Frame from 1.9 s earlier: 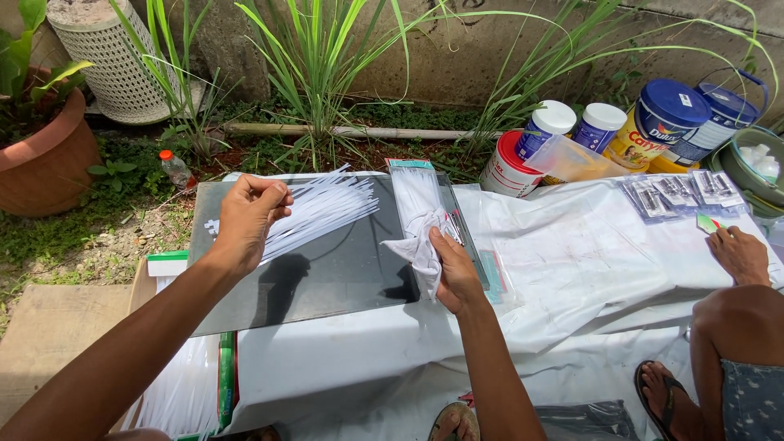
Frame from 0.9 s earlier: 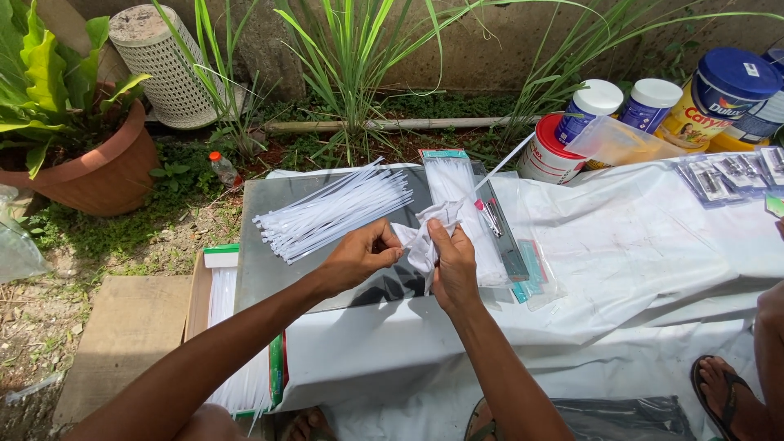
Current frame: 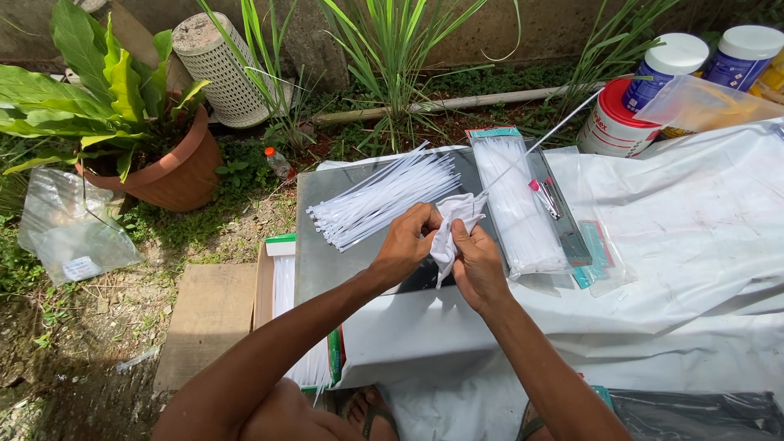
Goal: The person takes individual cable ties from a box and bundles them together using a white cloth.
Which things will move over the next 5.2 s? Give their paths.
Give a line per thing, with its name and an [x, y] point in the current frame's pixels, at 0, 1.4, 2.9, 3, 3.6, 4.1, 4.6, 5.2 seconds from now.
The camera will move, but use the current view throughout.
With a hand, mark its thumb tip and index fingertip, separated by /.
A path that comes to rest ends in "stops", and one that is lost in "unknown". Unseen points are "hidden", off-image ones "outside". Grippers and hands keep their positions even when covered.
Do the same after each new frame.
white cloth: [452, 228] [476, 226] [462, 246] [483, 233] [532, 227] [476, 235] [550, 217] [480, 241]
white cable tie: [514, 164] [491, 156] [509, 188] [516, 196] [439, 185] [515, 171] [466, 212] [377, 197]
left hand: [444, 230]/[437, 232] [420, 223]/[418, 224] [444, 252]/[439, 253] [438, 255]/[432, 255] [390, 225]/[385, 227] [441, 249]/[436, 248] [383, 228]/[381, 229] [333, 221]/[331, 221]
right hand: [462, 218]/[454, 207] [497, 211]/[482, 203] [470, 225]/[465, 219] [497, 214]/[493, 205] [550, 204]/[535, 201] [483, 218]/[479, 216] [565, 194]/[561, 185] [477, 238]/[481, 241]

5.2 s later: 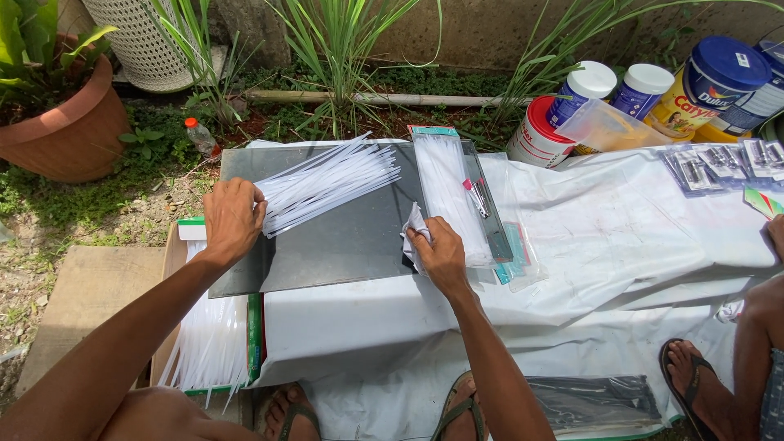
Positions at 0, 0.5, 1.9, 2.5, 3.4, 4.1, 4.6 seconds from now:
white cloth: [414, 233] [399, 238] [398, 233] [387, 237] [388, 239] [392, 234] [420, 208]
white cable tie: hidden hidden hidden hidden [174, 348] [135, 263] [293, 224]
left hand: [260, 204]/[258, 203] [267, 216]/[264, 212] [222, 205]/[224, 200] [217, 299]/[208, 290] [203, 297]/[195, 298] [140, 265]/[143, 272] [289, 237]/[281, 244]
right hand: [412, 229]/[416, 233] [404, 245]/[406, 242] [404, 242]/[403, 234] [394, 253]/[391, 228] [396, 252]/[393, 229] [398, 250]/[394, 228] [426, 215]/[426, 204]

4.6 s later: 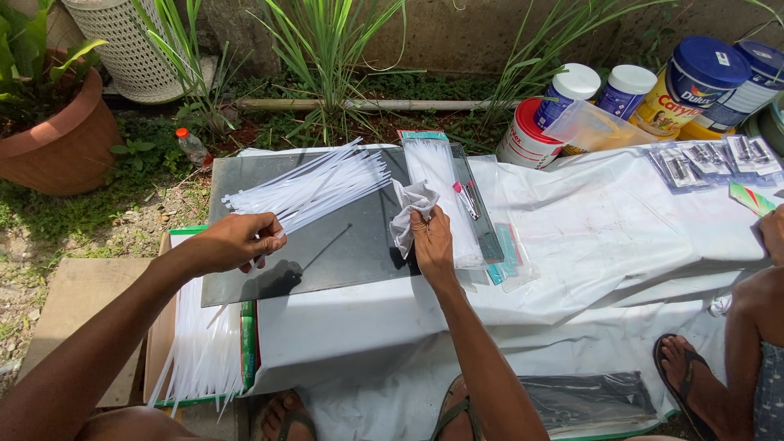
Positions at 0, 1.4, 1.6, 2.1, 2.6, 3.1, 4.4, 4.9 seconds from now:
white cloth: [410, 211] [384, 244] [389, 238] [462, 217] [393, 217] [391, 224] [386, 222] [467, 168]
white cable tie: [284, 229] [376, 292] [391, 244] [379, 181] [385, 154] [431, 153] [425, 176] [436, 162]
left hand: [280, 242]/[272, 249] [375, 215]/[377, 215] [352, 197]/[355, 195] [285, 153]/[291, 145] [351, 194]/[348, 189] [372, 232]/[372, 225] [354, 236]/[353, 232] [330, 193]/[329, 191]
right hand: [416, 218]/[417, 206] [379, 231]/[371, 223] [383, 234]/[380, 231] [459, 215]/[461, 216] [406, 205]/[389, 196] [391, 211]/[387, 205] [388, 203]/[385, 201] [477, 145]/[472, 143]

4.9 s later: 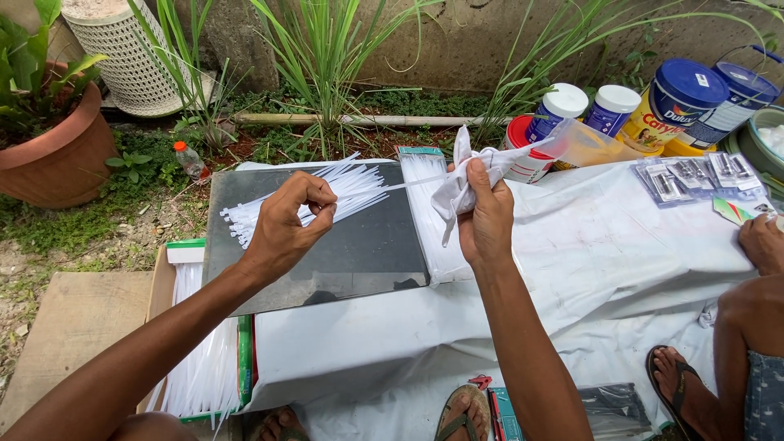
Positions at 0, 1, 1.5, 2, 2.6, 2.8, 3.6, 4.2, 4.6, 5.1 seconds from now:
white cloth: [464, 184] [432, 225] [444, 232] [524, 209] [447, 230] [434, 236] [347, 306] [249, 291] [246, 289] [261, 279]
white cable tie: [435, 178] [478, 184] [464, 196] [460, 212] [439, 194] [436, 201] [371, 239] [267, 221] [243, 229] [261, 211]
left hand: [332, 208]/[331, 206] [410, 232]/[409, 230] [413, 252]/[413, 249] [382, 242]/[381, 239] [396, 250]/[396, 247] [393, 257]/[393, 254] [331, 323]/[329, 318] [232, 305]/[232, 305] [228, 310]/[227, 306] [237, 306]/[235, 299]
right hand: [474, 161]/[469, 160] [431, 205]/[428, 203] [440, 214]/[440, 216] [534, 194]/[532, 193] [452, 210]/[448, 211] [434, 218]/[431, 217] [334, 295]/[340, 304] [236, 286]/[246, 293] [233, 290]/[245, 287] [244, 281]/[277, 245]

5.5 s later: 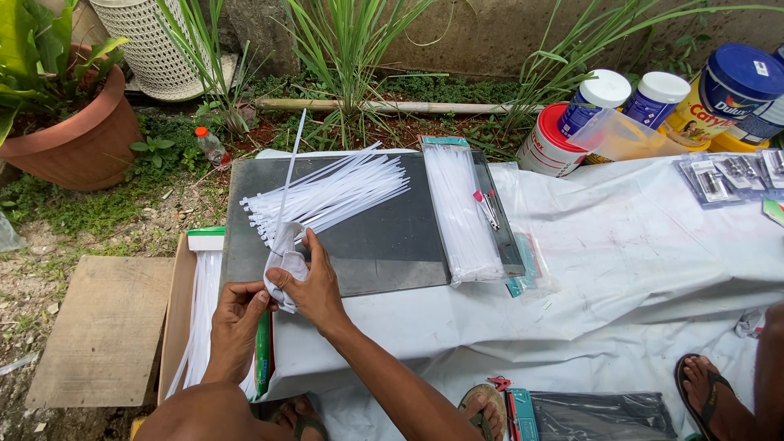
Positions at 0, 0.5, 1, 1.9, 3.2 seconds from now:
white cloth: [284, 263] [285, 272] [304, 266] [349, 249] [416, 214]
white cable tie: [285, 196] [301, 187] [328, 185] [371, 195] [381, 218]
left hand: [263, 294]/[263, 286] [274, 288]/[274, 284] [294, 285]/[290, 280] [321, 270]/[320, 266] [299, 269]/[298, 266]
right hand: [270, 271]/[309, 230] [281, 270]/[299, 280] [300, 261]/[311, 270] [340, 236]/[344, 248] [422, 197]/[424, 195]

